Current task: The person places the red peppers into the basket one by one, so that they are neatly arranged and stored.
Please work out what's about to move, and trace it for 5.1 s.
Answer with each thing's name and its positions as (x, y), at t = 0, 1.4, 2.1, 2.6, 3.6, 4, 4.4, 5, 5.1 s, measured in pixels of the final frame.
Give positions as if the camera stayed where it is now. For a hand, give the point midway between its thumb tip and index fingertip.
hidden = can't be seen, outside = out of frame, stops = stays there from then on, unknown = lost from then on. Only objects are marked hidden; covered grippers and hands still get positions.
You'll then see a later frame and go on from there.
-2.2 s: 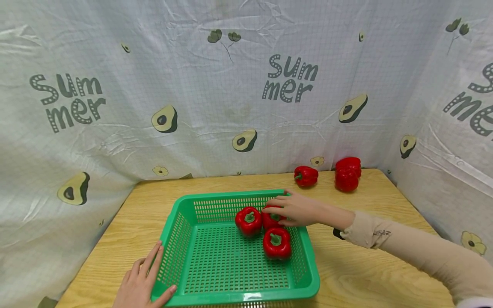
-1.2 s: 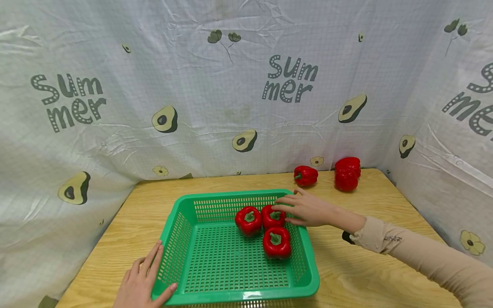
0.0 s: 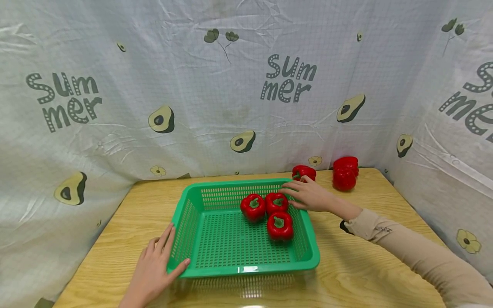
red bell pepper: (304, 174) (304, 174) (304, 174) (303, 175) (305, 176) (305, 178) (307, 182) (312, 186) (312, 186)
right hand: (280, 198) (301, 181) (299, 173) (295, 174) (297, 178) (298, 180) (299, 183) (306, 187) (306, 188)

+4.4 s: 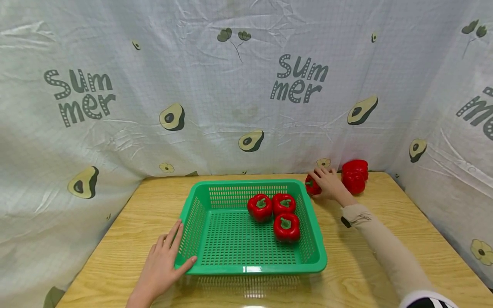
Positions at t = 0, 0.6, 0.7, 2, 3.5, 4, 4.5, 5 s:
red bell pepper: (316, 184) (320, 189) (321, 189) (324, 197) (288, 205) (269, 210) (262, 215) (258, 220)
right hand: (307, 185) (314, 189) (314, 190) (311, 198) (274, 207) (256, 211) (249, 216) (248, 223)

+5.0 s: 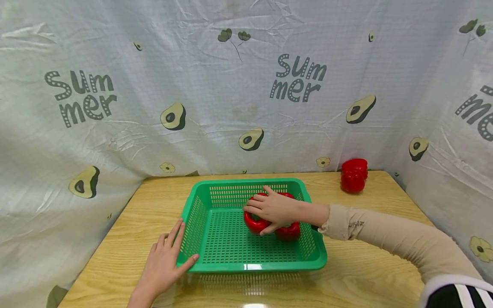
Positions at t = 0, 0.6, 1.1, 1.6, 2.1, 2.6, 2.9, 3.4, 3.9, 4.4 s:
red bell pepper: (258, 219) (260, 227) stops
right hand: (248, 222) (251, 233) (253, 240) (254, 237) (257, 234) (268, 228) (278, 223) (298, 212) (318, 202) (338, 195)

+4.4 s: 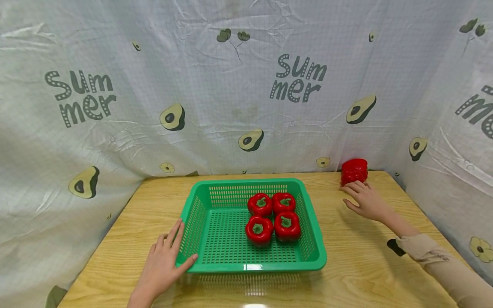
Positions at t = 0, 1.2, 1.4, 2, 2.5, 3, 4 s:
red bell pepper: (353, 179) (353, 179) (353, 180) (352, 181) (347, 181) (346, 184) (348, 189)
right hand: (338, 196) (350, 178) (349, 178) (348, 180) (343, 182) (345, 186) (342, 191)

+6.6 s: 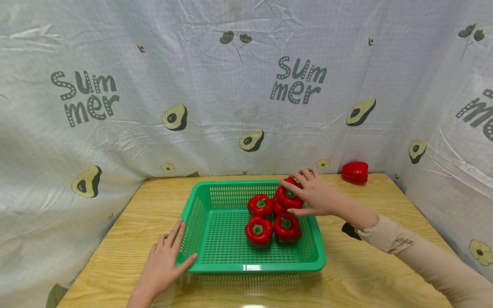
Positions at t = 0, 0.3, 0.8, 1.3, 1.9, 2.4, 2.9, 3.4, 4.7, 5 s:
red bell pepper: (291, 193) (280, 194) (260, 191) (244, 195) (237, 200) stops
right hand: (279, 197) (267, 198) (248, 194) (234, 195) (227, 201) (225, 205) (226, 207) (226, 208) (290, 193) (319, 189)

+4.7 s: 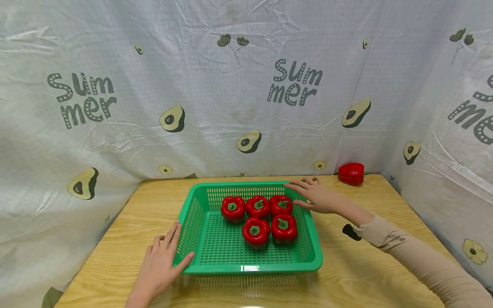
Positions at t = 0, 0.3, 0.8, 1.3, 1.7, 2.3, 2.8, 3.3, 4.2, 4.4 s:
red bell pepper: (351, 174) (351, 174) (351, 174) (351, 174) (351, 174) (349, 176) (346, 177) (346, 178) (344, 180) (342, 181)
left hand: (185, 238) (185, 238) (189, 232) stops
right hand: (287, 194) (315, 191) (343, 182) (357, 173) (356, 178) (353, 179) (350, 176) (348, 177) (340, 179) (340, 180)

